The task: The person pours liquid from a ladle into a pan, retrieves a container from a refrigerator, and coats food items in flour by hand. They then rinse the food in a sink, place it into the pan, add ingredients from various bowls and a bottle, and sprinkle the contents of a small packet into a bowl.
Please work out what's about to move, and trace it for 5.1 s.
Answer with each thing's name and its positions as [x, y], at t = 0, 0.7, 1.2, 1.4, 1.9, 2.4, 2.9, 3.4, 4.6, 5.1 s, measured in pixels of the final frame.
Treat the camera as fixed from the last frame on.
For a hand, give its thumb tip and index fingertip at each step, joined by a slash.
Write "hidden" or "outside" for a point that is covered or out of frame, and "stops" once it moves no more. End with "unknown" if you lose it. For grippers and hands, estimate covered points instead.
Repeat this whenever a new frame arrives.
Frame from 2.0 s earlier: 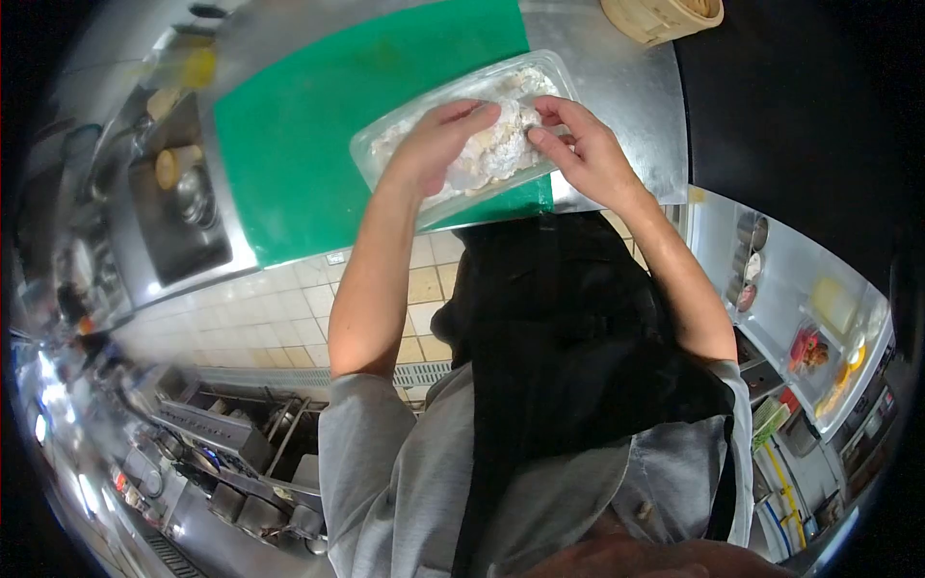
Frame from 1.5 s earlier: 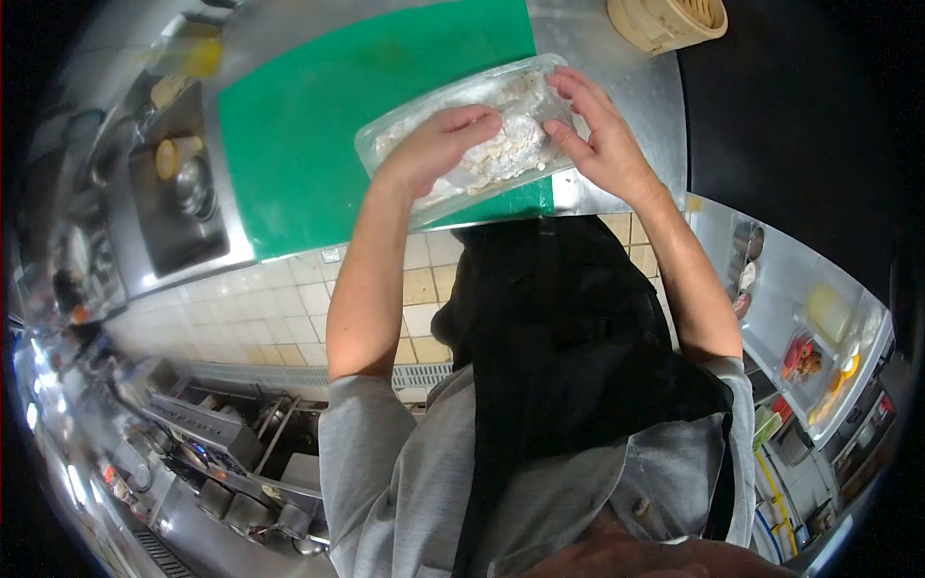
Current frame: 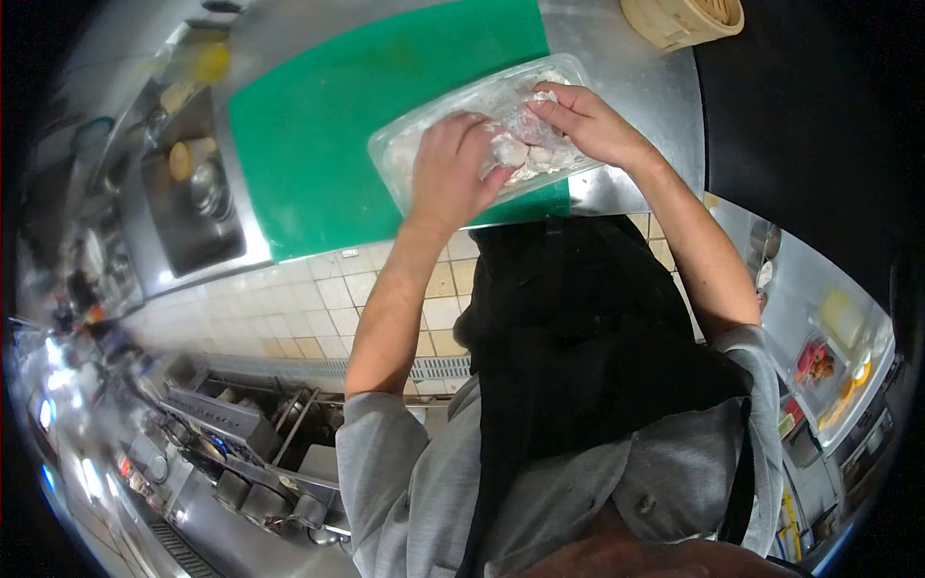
clump of flour-coated meat pieces: [512, 149] [516, 155] [516, 159] [522, 161] [511, 151] [508, 136] [511, 136] [508, 134] [517, 129] [516, 121]
thin translucent plastic sheet: [484, 116] [485, 113] [474, 115] [471, 118] [483, 125] [453, 180] [464, 190] stops
left hand: [507, 165]/[497, 137] [504, 182]/[506, 144] [494, 175]/[509, 155] [501, 174]/[514, 159] [487, 158]/[505, 128] [499, 97]/[494, 107] [517, 94]/[507, 110] [518, 96]/[505, 107] [511, 118]/[514, 114] [534, 147]/[506, 102]
right hand: [530, 103]/[520, 115] [535, 100]/[521, 106] [540, 102]/[527, 109] [541, 95]/[532, 101] [547, 93]/[535, 100] [542, 75]/[538, 71] [551, 147]/[542, 123] [538, 179]/[519, 153] [559, 124]/[548, 92] [546, 123]/[532, 97]

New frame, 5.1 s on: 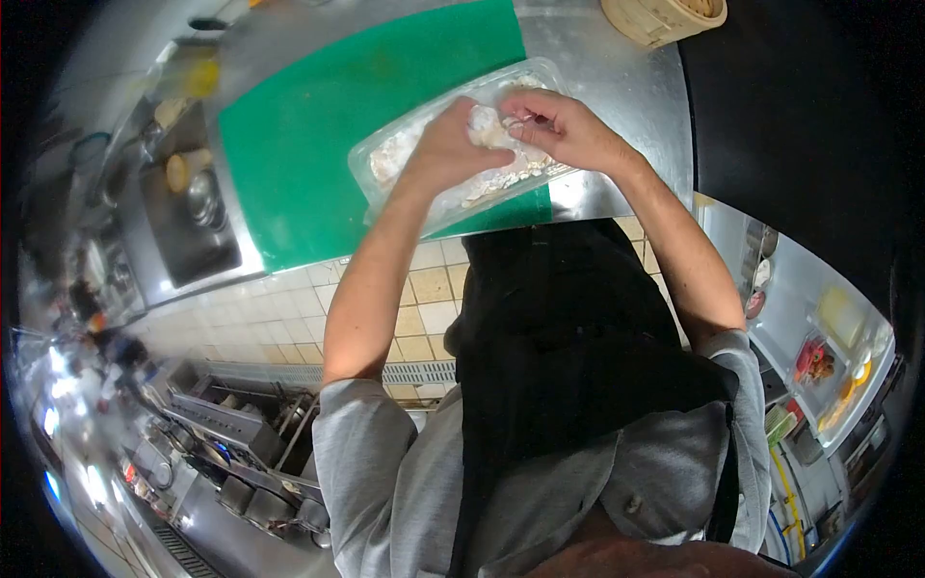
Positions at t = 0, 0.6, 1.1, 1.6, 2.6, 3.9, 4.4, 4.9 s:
clump of flour-coated meat pieces: [488, 130] [488, 134] [483, 137] [484, 137] [489, 137] [485, 125] [511, 135] [517, 142]
thin translucent plastic sheet: [444, 202] [444, 202] [444, 202] [444, 202] [444, 202] [419, 151] [398, 182] [398, 182]
left hand: [507, 155]/[479, 111] [492, 153]/[492, 120] [490, 157]/[493, 117] [493, 160]/[493, 120] [500, 167]/[493, 120] [496, 139]/[468, 108] [529, 153]/[499, 125] [515, 163]/[503, 146]
right hand: [518, 130]/[504, 105] [514, 139]/[500, 121] [509, 153]/[492, 125] [513, 150]/[498, 128] [521, 139]/[511, 115] [524, 118]/[525, 99] [521, 123]/[518, 104] [533, 126]/[532, 107]

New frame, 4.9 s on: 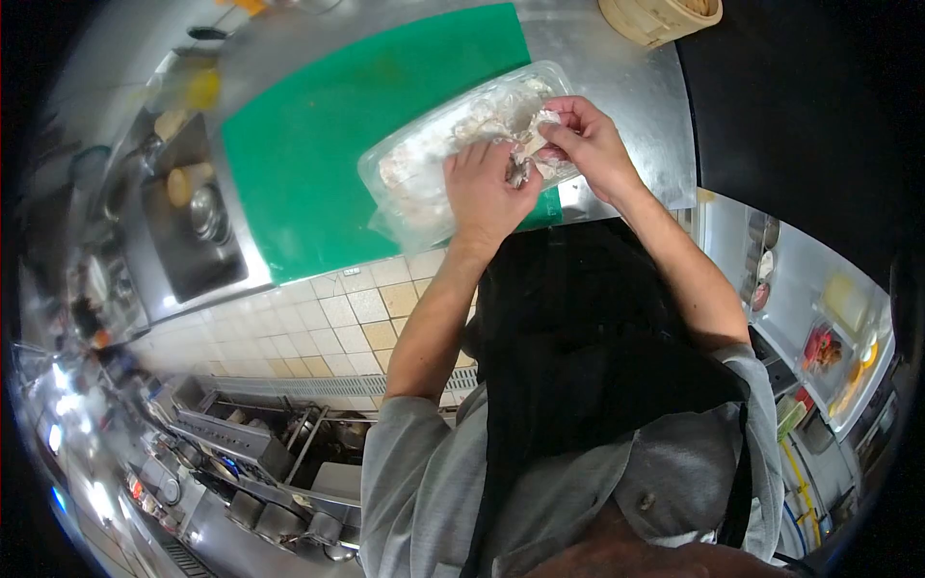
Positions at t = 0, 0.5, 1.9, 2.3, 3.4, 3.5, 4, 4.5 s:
clump of flour-coated meat pieces: [529, 144] [496, 156] [516, 140] [508, 152] [517, 177] [517, 178] [513, 156] [500, 134]
thin translucent plastic sheet: [425, 179] [425, 179] [425, 179] [425, 179] [410, 183] [407, 179] [407, 180] [453, 206]
left hand: [528, 166]/[516, 150] [502, 159]/[489, 145] [515, 163]/[495, 126] [505, 176]/[490, 134] [513, 190]/[514, 165] [513, 195]/[515, 167] [504, 166]/[504, 140] [515, 151]/[485, 114]
right hand: [545, 129]/[542, 110] [576, 118]/[575, 98] [568, 166]/[558, 139] [563, 166]/[551, 139] [495, 141]/[481, 136] [486, 132]/[480, 129] [496, 101]/[484, 88] [549, 154]/[536, 136]

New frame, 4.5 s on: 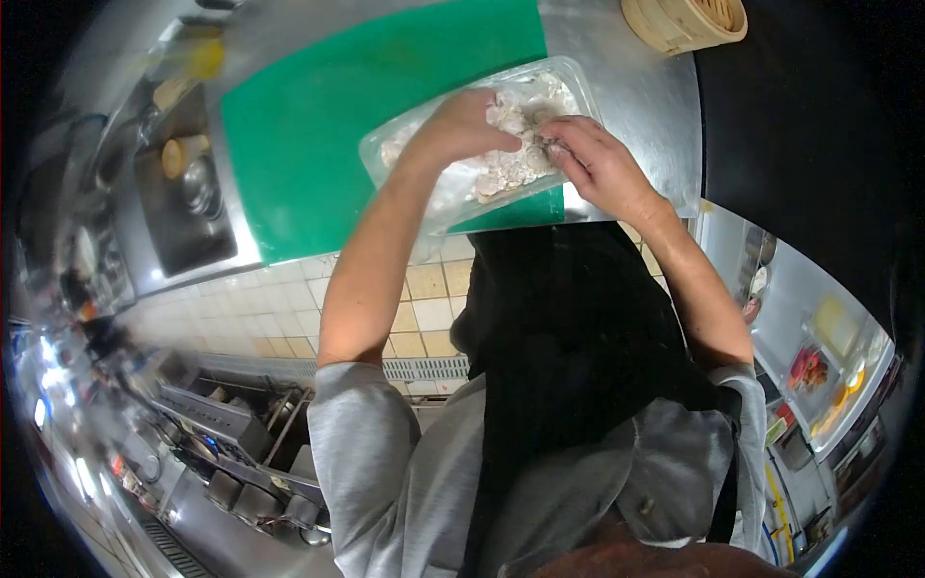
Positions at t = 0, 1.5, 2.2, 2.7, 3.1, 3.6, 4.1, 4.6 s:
clump of flour-coated meat pieces: [510, 126] [504, 141] [504, 133] [498, 135] [487, 132] [459, 111] [447, 115] [314, 229]
left hand: [525, 144]/[496, 104] [520, 136]/[515, 118] [524, 138]/[509, 117] [517, 132]/[505, 114] [498, 120]/[495, 109] [485, 127]/[472, 102] [471, 137]/[454, 104] [306, 224]/[298, 202]
right hand: [561, 151]/[549, 132] [550, 181]/[528, 151] [560, 160]/[552, 129] [547, 160]/[539, 132] [548, 157]/[543, 134] [551, 157]/[544, 125] [511, 168]/[502, 145] [613, 124]/[617, 104]

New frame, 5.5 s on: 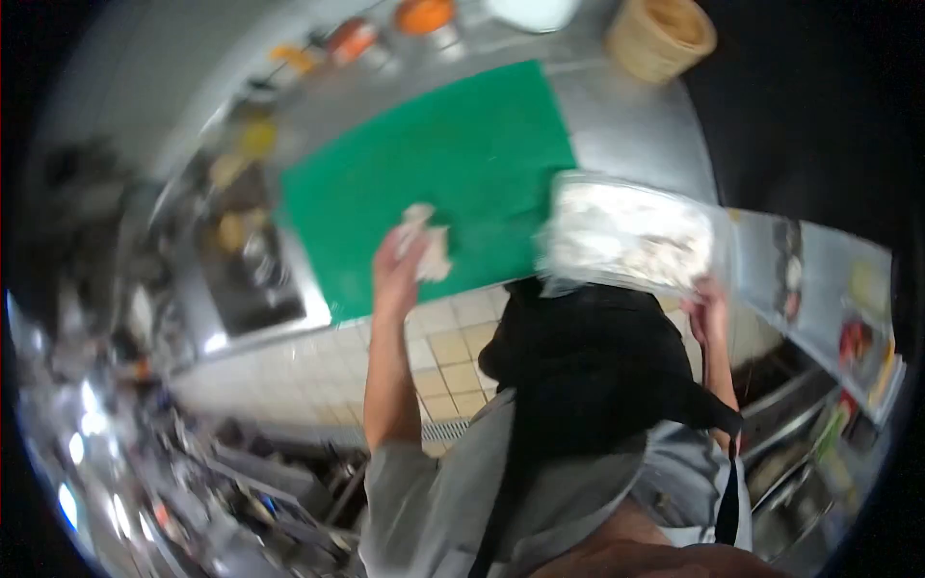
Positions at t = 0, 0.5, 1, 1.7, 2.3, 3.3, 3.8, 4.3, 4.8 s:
clear plastic food container: [633, 234] [714, 258] [695, 261] [698, 224] [720, 189] hidden hidden hidden hidden
clump of flour-coated meat pieces: [425, 243] [436, 210] [399, 201] [396, 295] [410, 351] [461, 329] [440, 374] [384, 487] [356, 466]
thin translucent plastic sheet: [590, 238] [703, 229] [698, 223] [707, 203] [736, 182] hidden hidden hidden hidden
refrigerator door with shelves: [817, 303] [817, 303] [817, 303] [817, 303] [817, 303] [817, 303] [806, 305] [729, 362] [551, 496]
left hand: [420, 240]/[418, 226] [448, 195]/[438, 189] [412, 205]/[397, 187] [400, 296]/[393, 279] [410, 332]/[415, 326] [457, 320]/[454, 312] [433, 369]/[432, 361] [393, 481]/[391, 471] [347, 465]/[346, 457]
right hand: [700, 283]/[695, 275] [709, 335]/[709, 334] [675, 328]/[672, 325] [675, 269]/[676, 264] [687, 219]/[688, 214] [740, 391]/[739, 383] [781, 403]/[783, 395] [705, 391]/[698, 388] [412, 408]/[410, 393]

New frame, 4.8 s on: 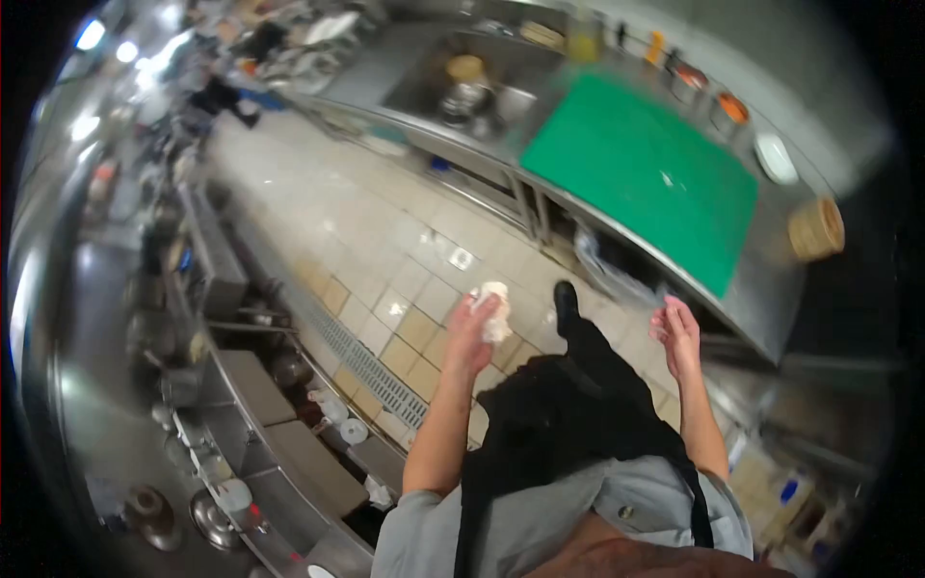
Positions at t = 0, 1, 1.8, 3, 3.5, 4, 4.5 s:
clump of flour-coated meat pieces: [493, 311] [357, 182] [465, 58] [499, 57] [500, 37] [494, 38] [500, 30]
curved steel faucet: [491, 29] [491, 29] [491, 29] [522, 8] stops
left hand: [490, 298]/[488, 289] [355, 171]/[358, 173] [468, 56]/[467, 56] [502, 19]/[508, 25] [500, 25]/[508, 30] [502, 29]/[509, 33] [494, 27]/[510, 24]
right hand: [672, 309]/[665, 300] [397, 132]/[395, 139] [481, 49]/[463, 56] [514, 46]/[506, 51] [513, 27]/[515, 32] [517, 33]/[507, 27] [519, 31]/[510, 23]

